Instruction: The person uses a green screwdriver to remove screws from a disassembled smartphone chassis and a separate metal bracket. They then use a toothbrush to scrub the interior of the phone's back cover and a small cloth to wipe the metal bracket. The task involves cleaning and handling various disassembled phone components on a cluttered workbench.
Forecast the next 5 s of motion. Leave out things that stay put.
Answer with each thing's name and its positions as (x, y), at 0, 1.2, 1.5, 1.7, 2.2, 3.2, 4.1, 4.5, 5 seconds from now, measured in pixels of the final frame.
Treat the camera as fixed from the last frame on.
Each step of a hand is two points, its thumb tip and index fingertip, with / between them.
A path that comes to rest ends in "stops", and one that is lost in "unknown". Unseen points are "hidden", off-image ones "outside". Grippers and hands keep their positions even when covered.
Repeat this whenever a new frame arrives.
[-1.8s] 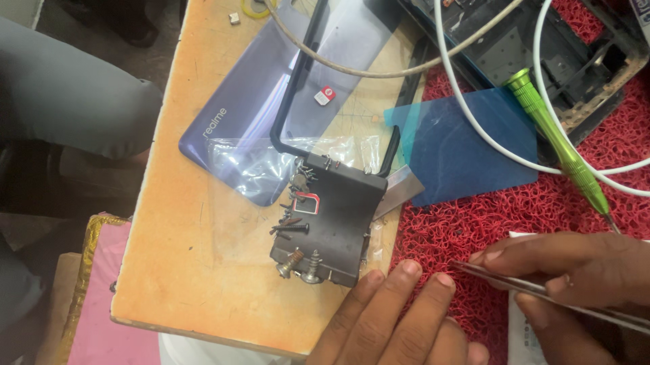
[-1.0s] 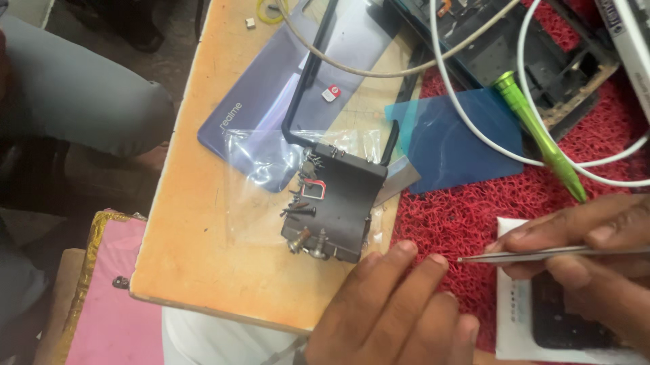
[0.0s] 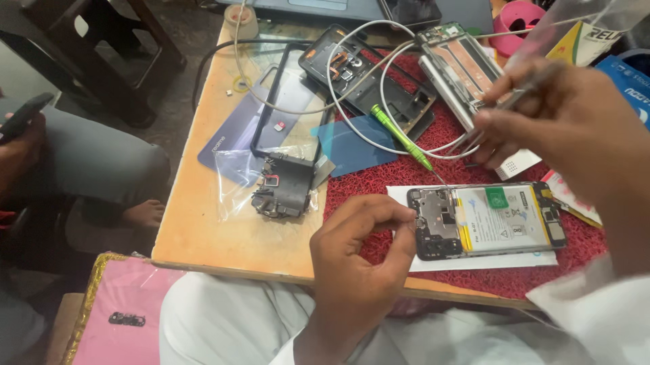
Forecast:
metal tweezers: (503, 109) (431, 119) stops
green screwdriver: (403, 139) (536, 226) (518, 225) (510, 221) (514, 213) (478, 182) (477, 189) stops
left hand: (408, 226)/(407, 214) (413, 243)/(391, 204) (415, 247)/(392, 204) (413, 246)/(392, 205) (415, 237)/(397, 200) (406, 225)/(391, 195) (407, 222)/(395, 185) stops
right hand: (481, 119)/(482, 108) (525, 241)/(509, 219) (504, 237)/(488, 215) (501, 236)/(514, 186) (487, 233)/(518, 184) (475, 200)/(471, 188) (479, 199)/(475, 200) (474, 195)/(472, 194) (469, 195)/(468, 192)

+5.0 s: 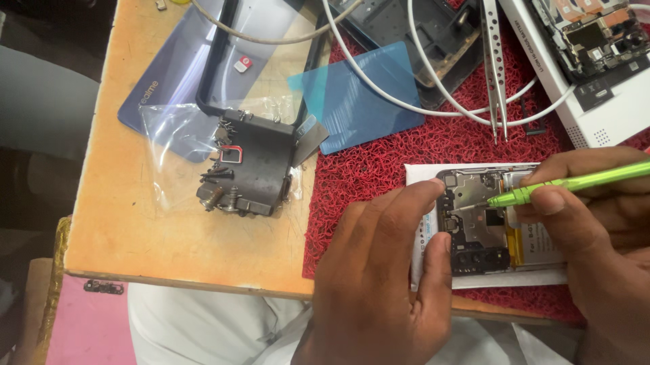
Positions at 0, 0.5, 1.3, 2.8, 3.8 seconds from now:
green screwdriver: (567, 186) hidden hidden hidden outside
left hand: (442, 238)/(432, 183) (449, 270)/(393, 152) (471, 311)/(422, 147) (471, 319)/(397, 160) (467, 323)/(445, 162)
right hand: (540, 183)/(537, 176) (510, 233)/(541, 189) (472, 235)/(560, 199) (480, 241)/(546, 205) outside

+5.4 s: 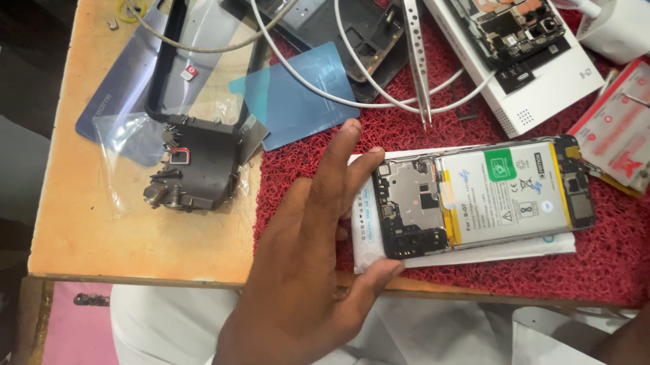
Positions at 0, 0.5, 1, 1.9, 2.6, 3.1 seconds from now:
black phone back cover: (340, 30) (340, 30) (340, 30) (340, 30) (340, 30) (327, 1)
black phone mid-frame: (330, 22) (330, 22) (330, 22) (330, 22) (330, 22) outside
left hand: (398, 273)/(341, 124) (398, 296)/(355, 142) (405, 310)/(358, 157) (406, 309)/(373, 178) (407, 307)/(386, 185) (404, 305)/(380, 182)

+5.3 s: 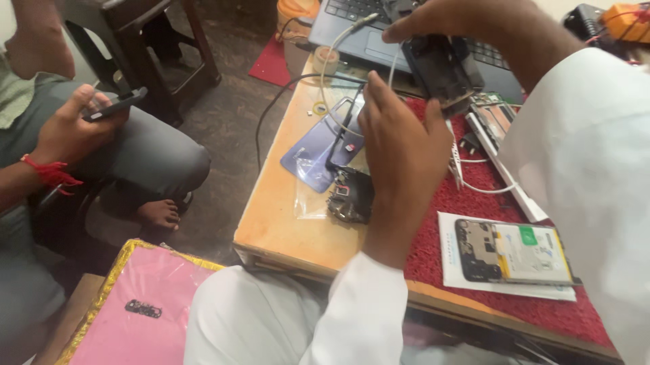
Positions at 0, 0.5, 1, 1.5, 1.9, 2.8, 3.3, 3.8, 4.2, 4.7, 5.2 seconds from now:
black phone back cover: (442, 66) (407, 63) (464, 90) (539, 126) (534, 201) (551, 214) (568, 214) (567, 216) (560, 215) (551, 212) (516, 193)
black phone mid-frame: (442, 69) (407, 63) (463, 89) (539, 126) (531, 200) (548, 212) (565, 208) (564, 216) (555, 212) (547, 208) (510, 188)
white charging cable: (392, 76) (455, 97) (426, 111) (434, 105) (419, 116) (505, 138) stops
left hand: (436, 102)/(375, 73) (434, 129)/(439, 99) (437, 156)/(447, 132) (404, 144)/(391, 116) (419, 149)/(376, 110) (505, 195)/(494, 160) (501, 187)/(508, 157) (501, 183)/(498, 155) (504, 181)/(481, 162) (495, 180)/(484, 167) (455, 170)/(460, 153)
right hand: (393, 40)/(423, 17) (371, 50)/(395, 26) unknown

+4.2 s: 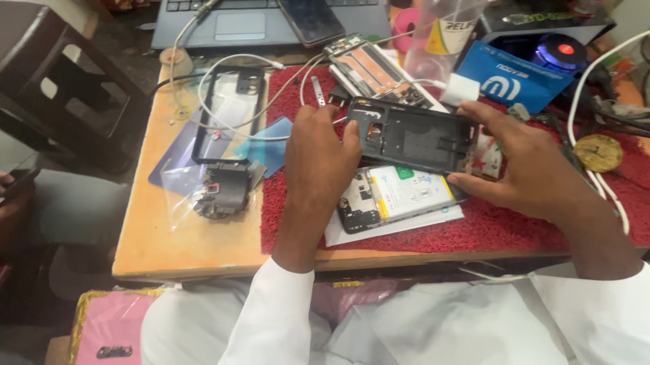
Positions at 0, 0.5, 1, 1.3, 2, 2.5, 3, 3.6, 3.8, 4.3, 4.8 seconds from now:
black phone back cover: (411, 137) (405, 136) (342, 135) (291, 134) (286, 153) (259, 107) (254, 120) (261, 86) (264, 99) (259, 118) (315, 132)
black phone mid-frame: (411, 135) (404, 134) (342, 131) (292, 126) (290, 150) (258, 106) (257, 119) (260, 137) (262, 149) (271, 138) (327, 140)
left hand: (353, 124)/(333, 112) (351, 125)/(344, 116) (292, 133)/(298, 114) (247, 137)/(246, 121) (247, 180)/(254, 152) (220, 147)/(193, 114) (193, 145)/(194, 126) (205, 146)/(217, 115) (210, 151)/(226, 130) (201, 146)/(214, 130) (246, 147)/(263, 129)
right hand: (456, 181)/(465, 105) (449, 181)/(461, 102) (398, 181)/(393, 94) (361, 169)/(343, 89) (498, 164)/(504, 120) (521, 170)/(524, 136) (337, 113)/(329, 91) (318, 86)/(307, 76) (317, 89)/(305, 80) (396, 102)/(386, 77) (388, 128)/(386, 96)

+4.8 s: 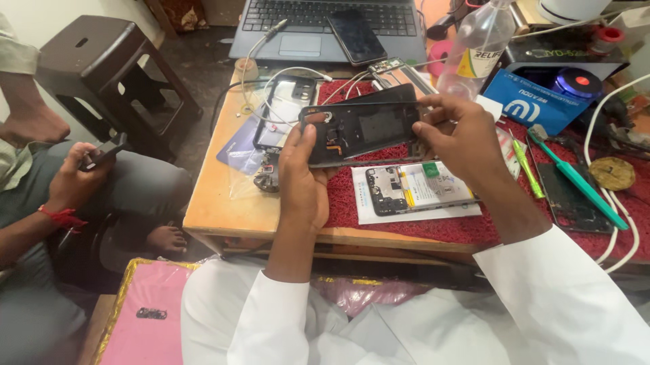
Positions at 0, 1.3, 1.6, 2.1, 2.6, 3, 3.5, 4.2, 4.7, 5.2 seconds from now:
black phone back cover: (361, 122) (335, 167) (322, 166) (326, 183) (258, 279) (287, 297) (282, 230) (287, 210) (298, 232) (320, 289)
black phone mid-frame: (366, 134) (413, 120) stops
teal toothbrush: (579, 180) (559, 164) (563, 150) (403, 243) (356, 246) (369, 276) (399, 283) (388, 271) (383, 291) (371, 261)
left hand: (307, 128)/(320, 117) (290, 197)/(285, 163) (316, 204)/(286, 158) (314, 222)/(264, 167) (236, 324)/(198, 261) (240, 333)/(230, 248) (225, 243)/(301, 196) (233, 232)/(319, 187) (239, 236)/(318, 192) (269, 275)/(348, 266)
right hand: (417, 128)/(417, 103) (558, 157)/(571, 140) (560, 180)/(566, 163) (406, 266)/(405, 234) (357, 282)/(357, 254) (350, 299)/(350, 285) (394, 305)/(397, 262) (374, 316)/(372, 276) (388, 325)/(382, 288) (374, 299)/(366, 264)

